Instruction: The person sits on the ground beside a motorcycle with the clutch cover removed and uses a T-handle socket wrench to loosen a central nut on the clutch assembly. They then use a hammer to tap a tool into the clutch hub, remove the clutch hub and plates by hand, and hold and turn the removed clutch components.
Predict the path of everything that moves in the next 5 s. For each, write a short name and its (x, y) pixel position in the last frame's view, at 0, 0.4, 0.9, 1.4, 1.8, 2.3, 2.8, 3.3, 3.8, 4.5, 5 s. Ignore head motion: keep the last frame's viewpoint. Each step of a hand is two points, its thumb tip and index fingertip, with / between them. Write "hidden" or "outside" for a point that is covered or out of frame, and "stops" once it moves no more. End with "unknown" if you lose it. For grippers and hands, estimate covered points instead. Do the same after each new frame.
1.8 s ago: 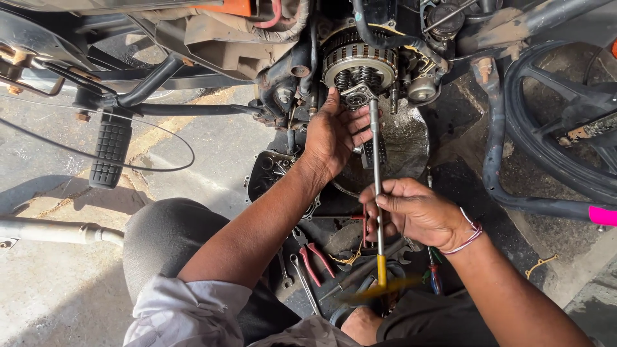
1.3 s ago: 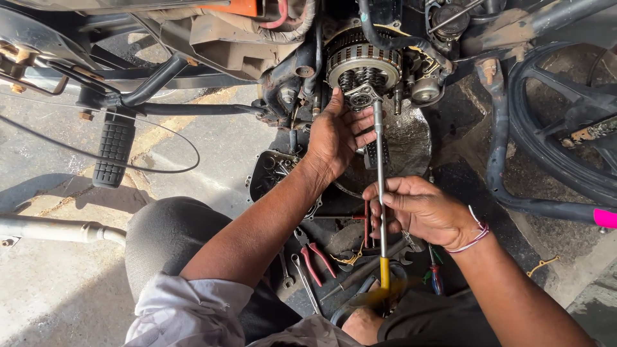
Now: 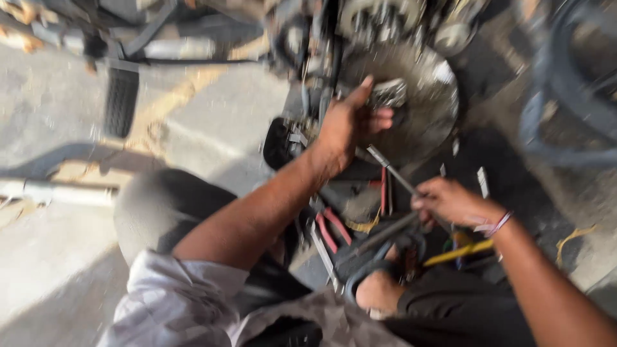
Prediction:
yellow T-handle socket wrench: (420, 200) (411, 223) (395, 225) (387, 229) (415, 274) stops
clutch lifter plate with bearing: (388, 94) (354, 171) (336, 149) hidden hidden hidden hidden hidden hidden hidden hidden
bunch of clutch springs: (378, 21) (378, 21) (378, 21) (378, 21) (378, 21) (415, 42) (419, 51) (390, 155) (347, 160) hidden hidden
left hand: (361, 79)/(377, 93) (371, 152)/(362, 151) (338, 150)/(329, 155) (311, 138)/(303, 136) (329, 152)/(317, 143) (399, 71)/(427, 31) (409, 76)/(433, 50) (318, 185)/(322, 183) (322, 152)/(337, 152) (297, 165)/(308, 150) (546, 328)/(602, 267)
right hand: (413, 204)/(417, 212) (396, 222)/(399, 224) (374, 227)/(375, 222) (362, 219)/(363, 218) (374, 168)/(382, 165) (407, 53)/(442, 45) (439, 58)/(439, 51) (391, 153)/(406, 150) (353, 169)/(358, 161) unknown

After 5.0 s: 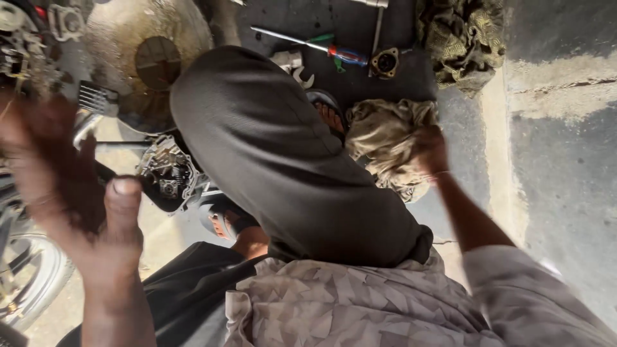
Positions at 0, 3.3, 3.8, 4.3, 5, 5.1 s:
steel sledge hammer: (286, 64) (286, 64) hidden hidden (57, 125) (65, 129)
flat steel chisel: hidden hidden hidden (63, 127) (32, 133) (33, 131)
left hand: (151, 179)/(61, 127) (305, 170)/(302, 167) (304, 147)/(299, 137) (79, 136)/(39, 113) (31, 140)/(11, 124) (27, 136)/(7, 121)

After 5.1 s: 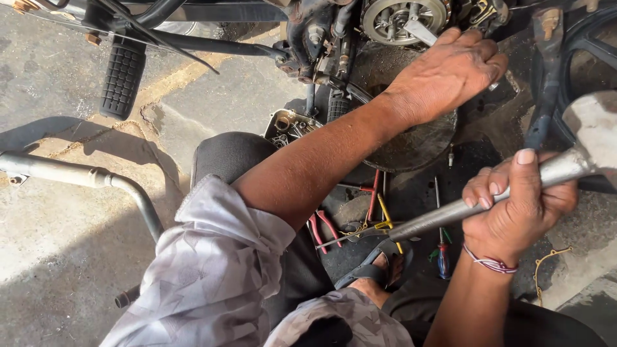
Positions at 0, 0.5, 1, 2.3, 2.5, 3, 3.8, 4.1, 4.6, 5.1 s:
steel sledge hammer: (559, 170) (506, 158) (474, 151) (519, 163) (526, 159) (503, 113) (575, 187) (528, 178) (469, 142) outside
flat steel chisel: (449, 55) (446, 59) (440, 61) (438, 39) (441, 33) (443, 28) (437, 67) (445, 47) (442, 54) (449, 55)
left hand: (480, 79)/(494, 63) (473, 80)/(489, 63) (464, 79)/(481, 63) (459, 53)/(485, 26) (471, 51)/(490, 17) (467, 46)/(488, 10) (454, 78)/(476, 64) (468, 62)/(492, 41) (462, 68)/(478, 52) (464, 63)/(486, 51)
right hand: (529, 154)/(522, 170) (495, 138)/(482, 160) (485, 134)/(475, 155) (500, 142)/(505, 162) (496, 140)/(502, 161) (464, 101)/(481, 117) (547, 157)/(553, 183) (504, 157)/(515, 176) (461, 125)/(474, 139) (494, 165)/(503, 180)

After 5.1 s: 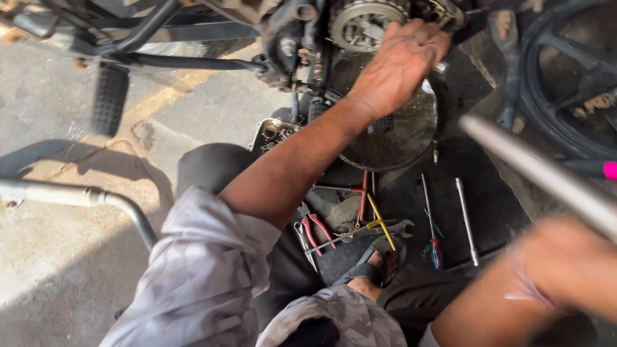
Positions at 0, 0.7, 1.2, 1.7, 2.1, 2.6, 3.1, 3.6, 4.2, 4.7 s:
steel sledge hammer: (593, 202) (489, 166) (471, 165) (468, 162) (469, 161) (455, 116) (459, 122) (476, 154) (466, 153) (466, 151)
flat steel chisel: (405, 48) (402, 48) (411, 38) (412, 43) (404, 34) (400, 32) (399, 37) (400, 40) (404, 34) (398, 36)
left hand: (420, 55)/(439, 42) (418, 61)/(433, 51) (430, 50)/(456, 26) (433, 57)/(454, 36) (426, 44)/(448, 19) (424, 43)/(443, 21) (418, 57)/(439, 29) (425, 50)/(421, 49) (422, 41)/(439, 25) (410, 43)/(436, 25)
right hand: (455, 151)/(464, 165) (456, 149)/(470, 163) (439, 147)/(455, 160) (436, 145)/(449, 161) (436, 145)/(450, 161) (422, 104)/(441, 113) (463, 143)/(474, 154) (444, 139)/(459, 150) (434, 139)/(445, 156) (433, 137)/(444, 153)

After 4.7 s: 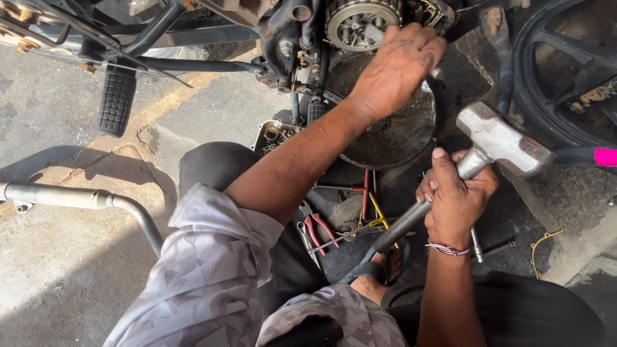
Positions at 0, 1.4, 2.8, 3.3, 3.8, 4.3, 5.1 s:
steel sledge hammer: (469, 165) (472, 167) (437, 150) (391, 170) (466, 155) (435, 145) (494, 158)
flat steel chisel: (402, 52) (406, 63) (405, 62) (401, 53) (404, 60) (401, 59) (391, 64)
left hand: (414, 59)/(439, 41) (423, 78)/(434, 67) (421, 76)/(436, 70) (403, 65)/(424, 61) (422, 76)/(438, 66) (416, 79)/(432, 68) (400, 79)/(418, 75)
right hand: (436, 150)/(448, 166) (441, 153)/(453, 169) (420, 136)/(431, 145) (370, 165)/(383, 167) (435, 139)/(448, 150) (409, 132)/(426, 140) (464, 135)/(480, 149)

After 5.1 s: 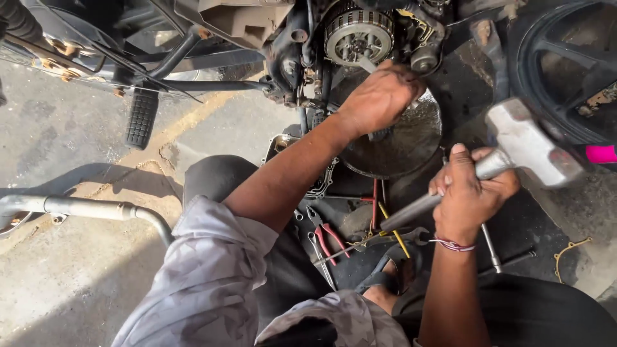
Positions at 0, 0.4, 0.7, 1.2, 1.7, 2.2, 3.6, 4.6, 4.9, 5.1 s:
steel sledge hammer: (488, 167) (469, 169) (462, 170) (462, 165) (457, 164) (451, 161) (470, 163) (455, 148) (475, 161) (477, 161)
flat steel chisel: (389, 82) (393, 75) (402, 70) (410, 73) (398, 72) (398, 71) (398, 73) (396, 71) (399, 84) (396, 73)
left hand: (398, 95)/(415, 91) (408, 92)/(426, 79) (418, 86)/(433, 78) (422, 92)/(439, 88) (417, 90)/(433, 84) (416, 88)/(432, 78) (412, 88)/(429, 80) (406, 90)/(423, 76) (411, 101)/(432, 87) (409, 92)/(427, 83)
right hand: (457, 146)/(473, 159) (438, 151)/(452, 164) (431, 152)/(444, 168) (429, 151)/(441, 165) (426, 149)/(439, 162) (421, 148)/(433, 160) (437, 148)/(450, 161) (440, 148)/(448, 158) (442, 143)/(456, 151) (445, 145)/(458, 156)

